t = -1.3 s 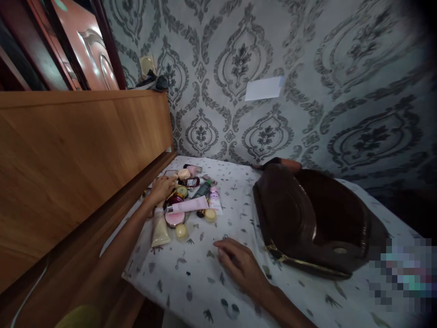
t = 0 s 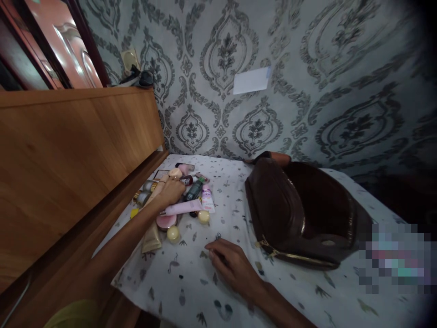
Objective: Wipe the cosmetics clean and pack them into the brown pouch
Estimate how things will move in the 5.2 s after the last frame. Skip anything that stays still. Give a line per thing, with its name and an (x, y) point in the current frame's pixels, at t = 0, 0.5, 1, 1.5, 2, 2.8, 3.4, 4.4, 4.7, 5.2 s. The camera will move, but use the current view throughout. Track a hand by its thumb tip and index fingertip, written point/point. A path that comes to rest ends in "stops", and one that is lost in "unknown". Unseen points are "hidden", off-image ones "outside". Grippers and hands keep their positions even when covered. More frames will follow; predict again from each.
white wipe: hidden (152, 161) (163, 229) (166, 225) (159, 235) (146, 211) hidden (204, 217) (190, 207) (167, 192)
left hand: (181, 190)/(183, 194) (145, 153)/(142, 154) (172, 245)/(179, 234) (173, 239)/(184, 227) (155, 241)/(164, 229) (146, 213)/(147, 204) (153, 194)/(154, 187) (211, 191)/(213, 188) (162, 165)/(162, 165) (163, 177)/(167, 173)
right hand: (211, 251)/(204, 251) (212, 252)/(204, 251) (211, 251)/(204, 251) (211, 251)/(204, 251) (211, 251)/(204, 251) (209, 251)/(204, 251) (216, 257)/(208, 255) (313, 247)/(304, 235) (238, 249)/(223, 246) (217, 248)/(208, 246)

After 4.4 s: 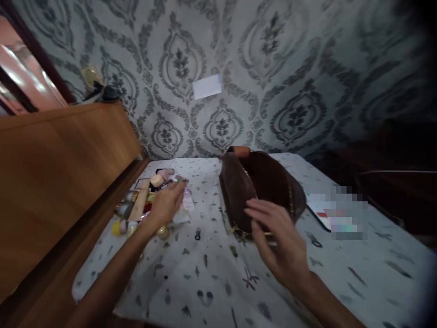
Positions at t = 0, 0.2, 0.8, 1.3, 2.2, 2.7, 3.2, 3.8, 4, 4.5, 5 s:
white wipe: (180, 216) (168, 210) (147, 200) (136, 194) (177, 250) (204, 237) (184, 226) (191, 217) (196, 220) (205, 237) (191, 222)
glittery gold square compact: (142, 184) (142, 184) (144, 184) (156, 193) (198, 226) (196, 230) (194, 233) (198, 227) (201, 229) (208, 218) (206, 223)
left hand: (182, 191)/(185, 187) (138, 174)/(139, 175) (144, 186)/(147, 181) (147, 182)/(144, 175) (190, 213)/(190, 207) (210, 236)/(219, 229) (181, 205)/(189, 212) (195, 222)/(190, 200) (195, 227)/(195, 204) (201, 235)/(208, 225) (187, 216)/(190, 213)
right hand: (254, 221)/(244, 212) (203, 237)/(188, 237) (193, 242)/(183, 242) (193, 240)/(185, 243) (191, 239)/(191, 219) (197, 248)/(196, 243) (192, 243)/(191, 231) (208, 216)/(191, 215) (205, 217)/(191, 217) (214, 210)/(195, 212) (215, 214)/(201, 211)

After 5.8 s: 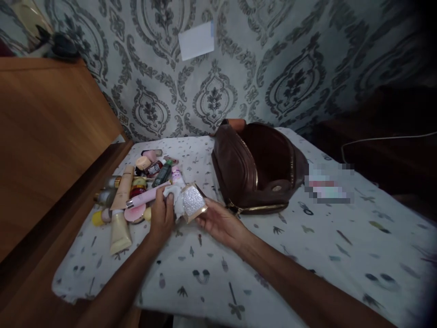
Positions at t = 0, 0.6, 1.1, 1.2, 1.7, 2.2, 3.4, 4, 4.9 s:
white wipe: (175, 198) (175, 193) (187, 203) (188, 205) (174, 200) (174, 199) (183, 206) (198, 221) (203, 221)
glittery gold square compact: (193, 201) (192, 197) (197, 187) (196, 187) (191, 201) (193, 204) (195, 201) (192, 196) (203, 197)
left hand: (170, 193)/(173, 189) (172, 193)/(174, 186) (184, 207)/(184, 191) (185, 207)/(184, 195) (171, 192)/(169, 190) (173, 193)/(174, 188) (179, 204)/(182, 195) (189, 219)/(198, 210) (197, 222)/(209, 220)
right hand: (201, 198)/(198, 198) (200, 202)/(200, 200) (203, 196)/(203, 195) (202, 197)/(202, 194) (198, 205)/(197, 194) (198, 201)/(199, 194) (196, 207)/(196, 198) (204, 199)/(197, 207) (214, 187)/(199, 197)

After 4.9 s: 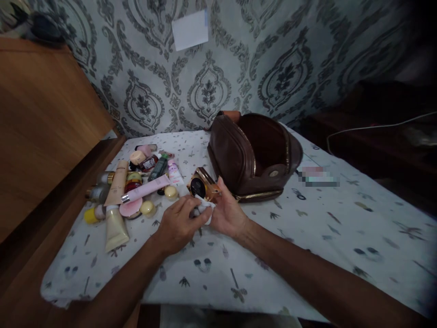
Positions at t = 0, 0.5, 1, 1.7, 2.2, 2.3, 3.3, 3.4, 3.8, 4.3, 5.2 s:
white wipe: (204, 210) (193, 203) (186, 195) (193, 203) (178, 197) (178, 196) (199, 212) (200, 213) (180, 195) (175, 201) (185, 203)
glittery gold square compact: (203, 186) (198, 197) (201, 188) (198, 195) (194, 203) (195, 200) (193, 186) (194, 184) (192, 190) (196, 193) (202, 203)
left hand: (198, 211)/(210, 209) (185, 203)/(194, 192) (181, 194)/(186, 185) (186, 203)/(195, 187) (174, 193)/(183, 185) (174, 192)/(181, 183) (188, 208)/(194, 204) (189, 209)/(195, 205) (179, 200)/(181, 196) (172, 186)/(176, 182) (197, 195)/(196, 195)
right hand: (214, 176)/(199, 187) (198, 193)/(192, 195) (207, 179)/(197, 182) (197, 195)/(196, 194) (200, 202)/(192, 194) (202, 196)/(193, 191) (203, 186)/(195, 187) (201, 189)/(194, 186) (190, 210)/(196, 173) (195, 203)/(199, 170) (201, 216)/(196, 171)

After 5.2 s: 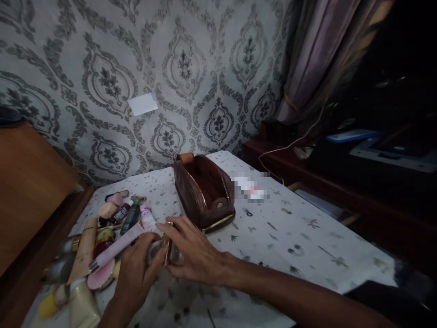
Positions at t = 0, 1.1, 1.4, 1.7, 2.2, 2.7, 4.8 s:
white wipe: (154, 252) (144, 262) stops
glittery gold square compact: (167, 251) (198, 179) (202, 160) (200, 166) (198, 174) (196, 181) hidden
left hand: (161, 244)/(162, 243) (198, 189)/(197, 158) (203, 166)/(201, 150) (203, 174)/(203, 168) (205, 176)/(205, 169) (196, 163)/(197, 166) (47, 252)/(55, 245)
right hand: (166, 264)/(155, 224) (204, 204)/(189, 150) (214, 155)/(213, 144) (214, 166)/(211, 160) (214, 169)/(210, 162) (213, 169)/(210, 162) outside

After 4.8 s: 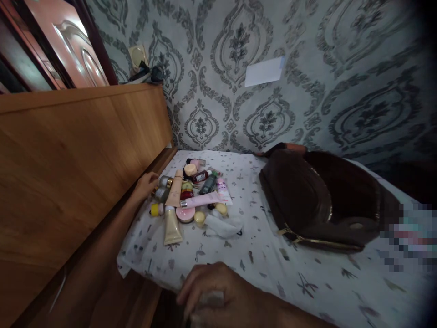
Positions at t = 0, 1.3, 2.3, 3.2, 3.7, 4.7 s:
white wipe: (222, 227) (222, 227) (222, 227) (222, 227) (222, 227) (250, 223)
frosted jar with gold lid: (165, 182) (165, 181) (231, 245) (251, 239) (250, 241) (252, 243)
small bottle with yellow cap: (158, 210) (158, 210) hidden (159, 211) (163, 212) (174, 217)
left hand: (159, 180)/(161, 178) (171, 174)/(169, 176) (165, 223)/(171, 206) (162, 213)/(160, 205) (177, 212)/(178, 205) (252, 231)/(251, 233)
right hand: (186, 318)/(180, 326) (212, 279)/(208, 286) (239, 238)/(229, 230) (253, 245)/(248, 228) (250, 247)/(250, 231) (244, 255)/(244, 231)

